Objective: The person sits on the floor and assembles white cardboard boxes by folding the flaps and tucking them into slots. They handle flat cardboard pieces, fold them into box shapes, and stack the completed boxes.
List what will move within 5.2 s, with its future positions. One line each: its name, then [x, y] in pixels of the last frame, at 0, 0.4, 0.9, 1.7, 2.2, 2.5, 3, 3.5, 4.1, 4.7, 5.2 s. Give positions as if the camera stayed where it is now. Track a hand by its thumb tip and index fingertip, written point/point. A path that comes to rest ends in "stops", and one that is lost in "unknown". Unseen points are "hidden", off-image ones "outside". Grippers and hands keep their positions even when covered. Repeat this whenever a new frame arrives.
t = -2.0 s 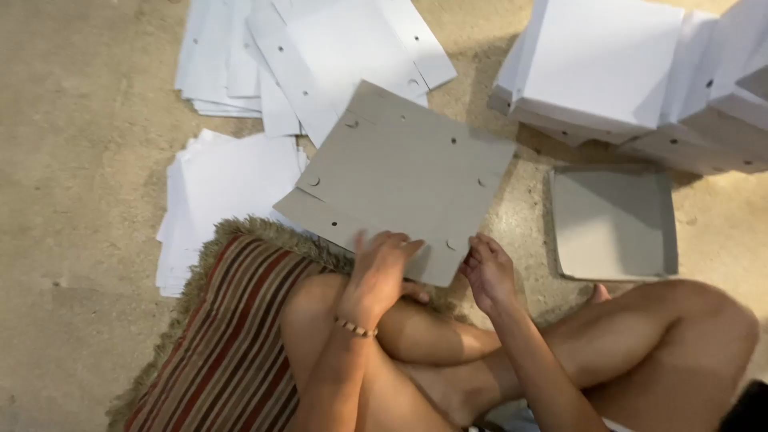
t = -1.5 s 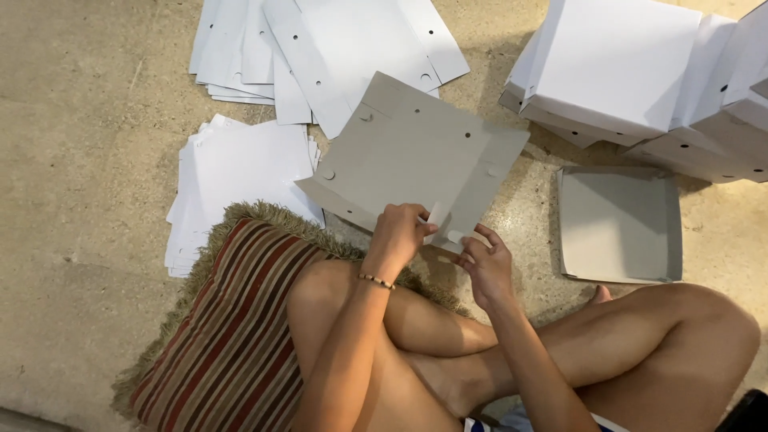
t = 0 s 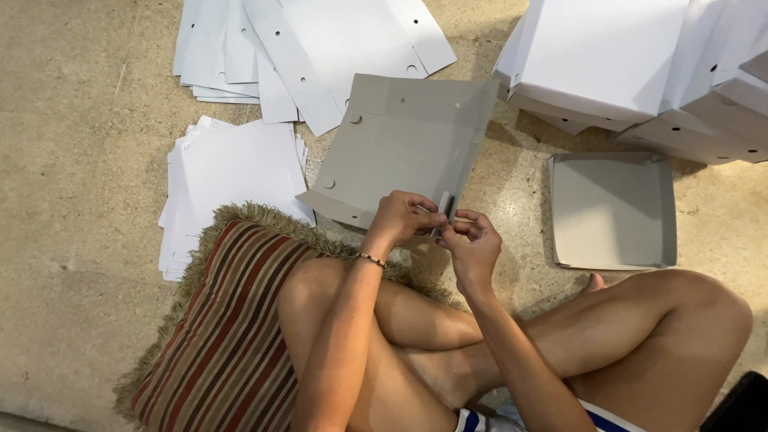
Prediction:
grey and white cardboard box base: [402, 154] [406, 150] [403, 147] [409, 149] [405, 147] [405, 145] [410, 144] [410, 142] [403, 142] [390, 165] [409, 199]
left hand: [446, 218]/[436, 213] [451, 225]/[450, 212] [443, 220]/[447, 208] [443, 216]/[446, 218] [450, 219]/[447, 214] [450, 218]/[450, 214] [447, 217]/[451, 215] [455, 222]/[453, 218] [450, 218]/[451, 212] [450, 216]/[443, 212] [458, 273]/[450, 274]
right hand: [440, 224]/[454, 214] [453, 219]/[469, 206] [450, 218]/[466, 206] [457, 220]/[473, 207] [452, 221]/[467, 208] [452, 224]/[471, 210] [457, 223]/[475, 209] [459, 223]/[479, 214] [461, 220]/[471, 213] [445, 243]/[444, 220] [490, 199]/[497, 182]

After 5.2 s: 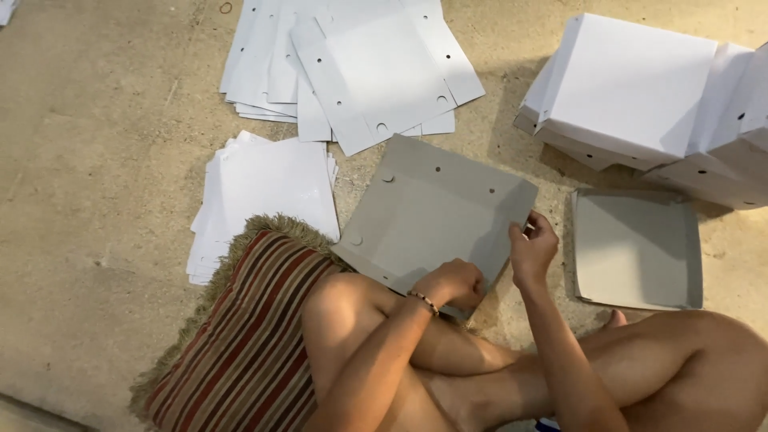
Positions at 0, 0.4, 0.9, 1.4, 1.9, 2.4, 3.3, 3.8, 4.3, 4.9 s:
grey and white cardboard box base: [434, 222] [427, 220] [422, 229] [418, 235] [418, 233] [418, 231] [426, 205] [436, 209] [454, 212] [448, 210]
left hand: [479, 298]/[471, 298] [505, 206]/[487, 187] [474, 232]/[485, 203] [479, 253]/[489, 226] [497, 239]/[495, 228] [504, 248]/[500, 230] [446, 269]/[443, 277] [398, 242]/[394, 211] [488, 267]/[483, 228] [482, 286]/[481, 248]
right hand: [514, 227]/[522, 212] [504, 242]/[516, 224] [512, 243]/[515, 239] [505, 241]/[506, 241] [501, 240]/[504, 239] [498, 242]/[502, 238] [519, 235]/[540, 232] [504, 242]/[521, 215] [483, 270]/[489, 258] [498, 263]/[505, 257]

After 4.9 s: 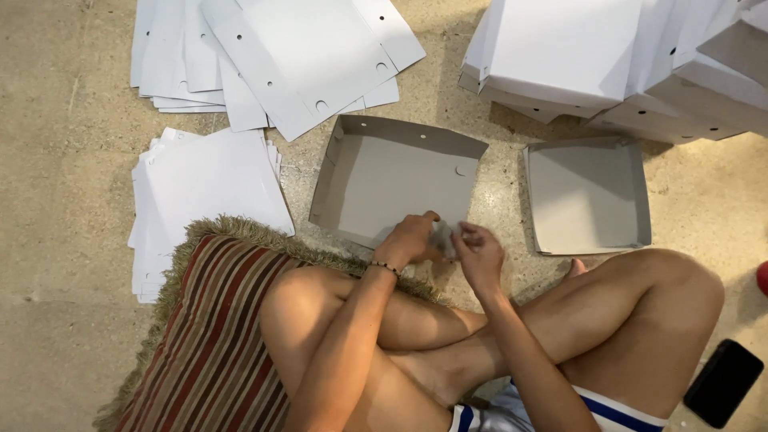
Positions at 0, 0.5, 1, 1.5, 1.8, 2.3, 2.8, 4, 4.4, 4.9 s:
grey and white cardboard box base: [398, 186] [391, 182] [390, 181] [392, 181] [393, 180] [388, 181] [367, 197] [381, 193] [379, 195] [375, 197]
left hand: [441, 259]/[437, 219] [436, 223]/[420, 215] [445, 220]/[424, 229] [448, 221]/[430, 230] [442, 238]/[435, 229] [442, 237]/[434, 226] [428, 230]/[421, 205] [449, 211]/[428, 231] [456, 214]/[448, 177] [424, 209]/[447, 191]
right hand: [455, 234]/[462, 225] [431, 243]/[434, 239] [433, 233]/[431, 236] [439, 232]/[436, 235] [439, 229]/[441, 234] [443, 248]/[436, 232] [477, 196]/[500, 185] [451, 191]/[452, 180] [452, 196]/[445, 184] [457, 211]/[449, 207]

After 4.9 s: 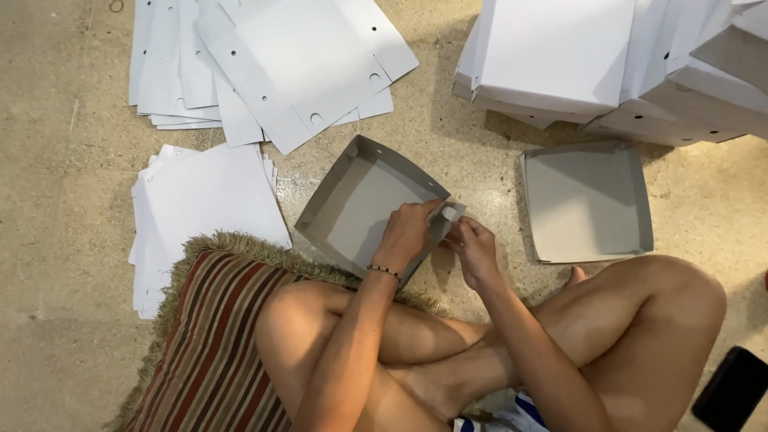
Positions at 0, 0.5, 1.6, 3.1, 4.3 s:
grey and white cardboard box base: [372, 210] [375, 208] [375, 211] [411, 196] [417, 218]
shallow cardboard box lid: [586, 202] [586, 202] [586, 202] [548, 179] [414, 189]
left hand: [421, 222]/[444, 203] [425, 224]/[446, 202] [448, 211]/[451, 203] [459, 263]/[444, 257] [361, 203]/[352, 204]
right hand: [456, 222]/[448, 218] [449, 223]/[443, 214] [456, 222]/[447, 216] [559, 227]/[568, 217] [459, 225]/[475, 221]

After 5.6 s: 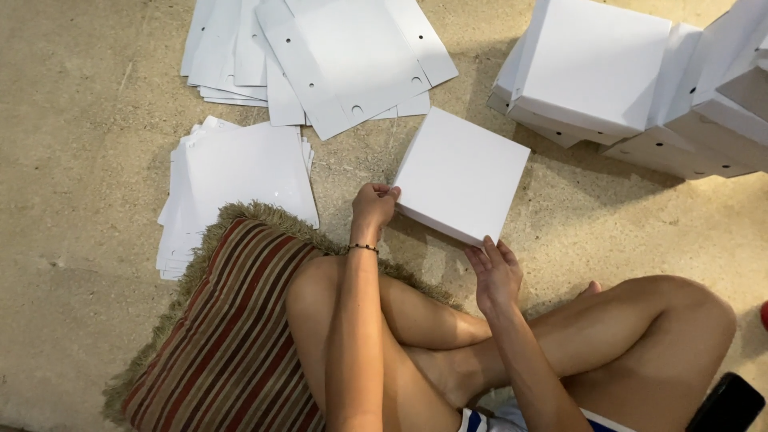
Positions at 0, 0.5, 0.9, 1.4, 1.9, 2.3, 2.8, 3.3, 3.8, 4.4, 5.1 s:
grey and white cardboard box base: [456, 198] [460, 197] [459, 198] [477, 246] [479, 246] [482, 260] [484, 259] [479, 214] [617, 100] [608, 94] [608, 94]
shallow cardboard box lid: [462, 176] [465, 175] [464, 176] [477, 227] [481, 230] [486, 246] [488, 245] [483, 200] [637, 48] [624, 41] [624, 41]
left hand: [395, 189]/[385, 191] [398, 192]/[393, 193] [410, 176]/[389, 163] [435, 214]/[417, 168] [443, 188]/[432, 168] [442, 187]/[434, 188] [461, 183]/[439, 186] [430, 151]/[421, 143] [391, 138]/[403, 136] [430, 218]/[407, 203] [338, 166]/[333, 157]
right hand: [489, 237]/[492, 239] [491, 237]/[494, 238] [511, 207]/[530, 204] [525, 232]/[538, 215] [516, 201]/[537, 177] [523, 219]/[550, 190] [528, 219]/[543, 195] [535, 251]/[547, 224] [686, 92]/[682, 129] [646, 146]/[664, 162] [306, 146]/[323, 102]

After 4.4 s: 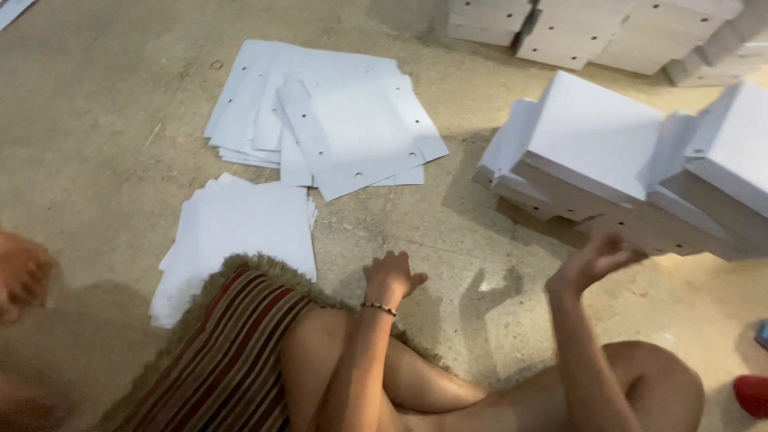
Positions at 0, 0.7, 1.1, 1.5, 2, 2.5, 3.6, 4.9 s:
flat cardboard box blank with holes: [361, 130] [352, 117] [353, 124] [338, 87] [433, 207] [449, 234] [487, 241] [473, 256]
left hand: [423, 275]/[402, 261] [345, 224]/[341, 215] [357, 222]/[345, 214] [361, 220]/[339, 208] [367, 223]/[345, 201] [393, 264]/[393, 269] [463, 299]/[459, 304] [469, 308]/[468, 307]
right hand: [608, 223]/[625, 237] [313, 203]/[332, 167] [330, 201]/[337, 177] [372, 104]/[383, 88] [524, 234]/[523, 240] [467, 313]/[469, 315] [476, 314]/[490, 297] [471, 328]/[479, 308]

